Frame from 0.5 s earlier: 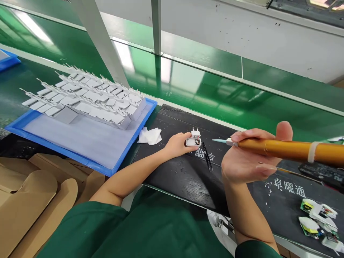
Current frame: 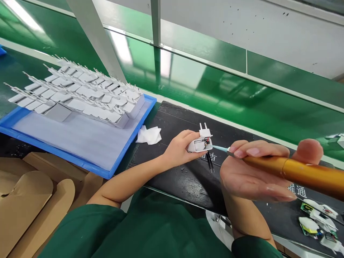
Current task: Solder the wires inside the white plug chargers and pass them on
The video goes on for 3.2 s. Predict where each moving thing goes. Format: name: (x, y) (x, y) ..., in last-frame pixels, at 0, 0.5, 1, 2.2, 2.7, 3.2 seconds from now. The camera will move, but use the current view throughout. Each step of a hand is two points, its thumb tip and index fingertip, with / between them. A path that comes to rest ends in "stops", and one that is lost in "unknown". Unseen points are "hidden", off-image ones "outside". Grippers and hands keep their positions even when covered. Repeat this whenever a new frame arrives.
orange dispensing tool with blue tip: hidden (294, 174) hidden hidden (322, 145) (289, 143)
right hand: (286, 200)/(315, 142) (286, 196)/(291, 132) (287, 217)/(321, 146) (313, 200)/(317, 137) (308, 156)/(311, 134) (247, 150)/(246, 139)

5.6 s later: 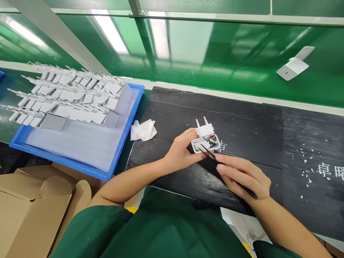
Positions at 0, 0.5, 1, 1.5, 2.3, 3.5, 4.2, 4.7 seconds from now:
white plug charger: (205, 141) (206, 141) (198, 133) (197, 142) (187, 120) (184, 128) (189, 126) (187, 128)
white plug charger: (293, 68) (293, 68) (293, 68) (293, 68) (230, 60) (217, 116) (214, 116) (214, 116)
black tweezers: hidden (228, 171) (280, 170) (216, 148) hidden hidden hidden hidden
left hand: (211, 151)/(212, 136) (210, 150)/(212, 136) (206, 143)/(204, 129) (206, 143)/(200, 136) (192, 129)/(191, 116) (192, 134)/(187, 128) (187, 128)/(198, 117) (192, 131)/(191, 124)

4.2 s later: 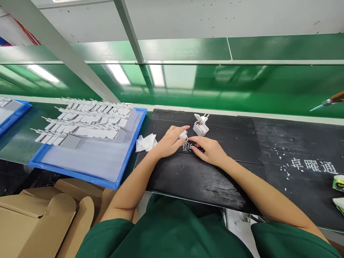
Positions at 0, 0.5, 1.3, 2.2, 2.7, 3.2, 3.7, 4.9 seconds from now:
white plug charger: (183, 135) (182, 138) (167, 125) (165, 127) stops
white plug charger: (200, 127) (200, 127) (200, 130) (195, 138) (188, 131) (194, 139) stops
black tweezers: hidden hidden hidden hidden hidden (223, 154) (220, 165) (223, 166)
left hand: (182, 137)/(189, 129) (186, 139)/(185, 134) (171, 128)/(162, 110) (201, 147)/(196, 131) (191, 139)/(189, 128) (197, 147)/(197, 134) (199, 149)/(197, 132) (198, 150)/(198, 137)
right hand: (192, 146)/(188, 141) (193, 147)/(187, 140) (198, 138)/(198, 127) (196, 142)/(197, 129) (208, 150)/(207, 151) (212, 156)/(214, 152) (209, 163)/(207, 159) (211, 162)/(210, 158)

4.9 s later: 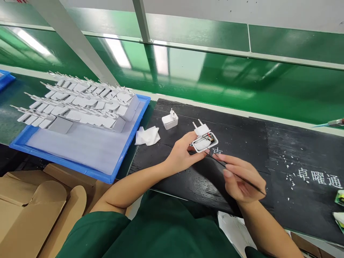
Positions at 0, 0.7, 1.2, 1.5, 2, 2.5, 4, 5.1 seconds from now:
orange dispensing tool with blue tip: (334, 123) (334, 123) outside outside (343, 138) (337, 154) outside outside
white plug charger: (204, 141) (196, 143) (196, 146) (198, 135) (194, 133) (198, 137) (208, 149) (191, 135)
black tweezers: (235, 173) (217, 163) stops
left hand: (207, 151)/(207, 137) (201, 144)/(199, 138) (202, 148)/(201, 141) (201, 144)/(200, 133) (202, 140)/(199, 127) (206, 143)/(202, 129) (215, 160)/(217, 138) (195, 137)/(196, 130)
right hand: (221, 167)/(224, 164) (246, 139)/(250, 132) unknown

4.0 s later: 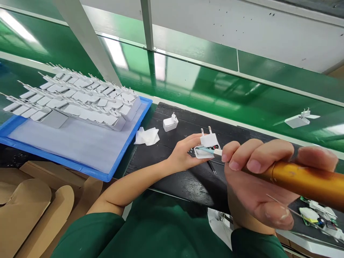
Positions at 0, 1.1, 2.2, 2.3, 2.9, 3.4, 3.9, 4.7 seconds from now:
orange dispensing tool with blue tip: (306, 182) (320, 151) (337, 148) (335, 148) outside outside outside outside
white plug charger: (207, 149) (188, 138) (189, 142) (190, 142) (171, 122) (166, 115) (161, 111) (161, 111)
white plug charger: (298, 120) (298, 120) (298, 120) (298, 120) (298, 120) (298, 120) (298, 120) (281, 126)
left hand: (212, 159)/(214, 140) (193, 140)/(194, 134) (191, 145)/(192, 136) (192, 144)/(193, 134) (172, 112)/(169, 108) (171, 113)/(162, 95) (203, 108)/(199, 80) (206, 121)/(210, 103)
right hand: (277, 215)/(310, 158) (282, 159)/(299, 139) (285, 158)/(311, 132) (286, 157)/(310, 132) (286, 156)/(315, 131) (292, 150)/(305, 126) (303, 143)/(314, 132) (298, 144)/(308, 131)

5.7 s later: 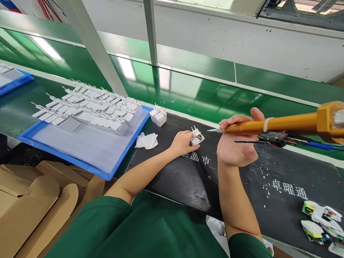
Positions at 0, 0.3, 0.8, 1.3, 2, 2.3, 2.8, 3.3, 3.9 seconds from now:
orange dispensing tool with blue tip: (290, 125) (269, 134) (261, 135) (257, 136) (259, 153) (257, 152) (281, 130) (311, 137) (315, 140)
white plug charger: (196, 138) (196, 135) (196, 136) (195, 136) (200, 144) (200, 143) (192, 132) (197, 140) (201, 142)
black tweezers: (204, 168) (204, 168) (204, 168) (204, 168) (204, 168) (204, 168) (204, 168) (204, 168) (211, 166)
left hand: (198, 146)/(196, 136) (197, 142)/(198, 132) (198, 143)/(200, 133) (198, 143)/(199, 134) (207, 151)/(209, 136) (207, 150)/(208, 135) (199, 139)/(196, 131) (203, 143)/(203, 135) (205, 153)/(206, 140)
right hand: (247, 144)/(251, 111) (238, 149)/(252, 115) (236, 145)/(246, 120) (236, 153)/(245, 119) (238, 168)/(240, 134) (236, 175)/(240, 129) (256, 135)/(260, 112) (283, 140)/(290, 131) (208, 164)/(209, 161)

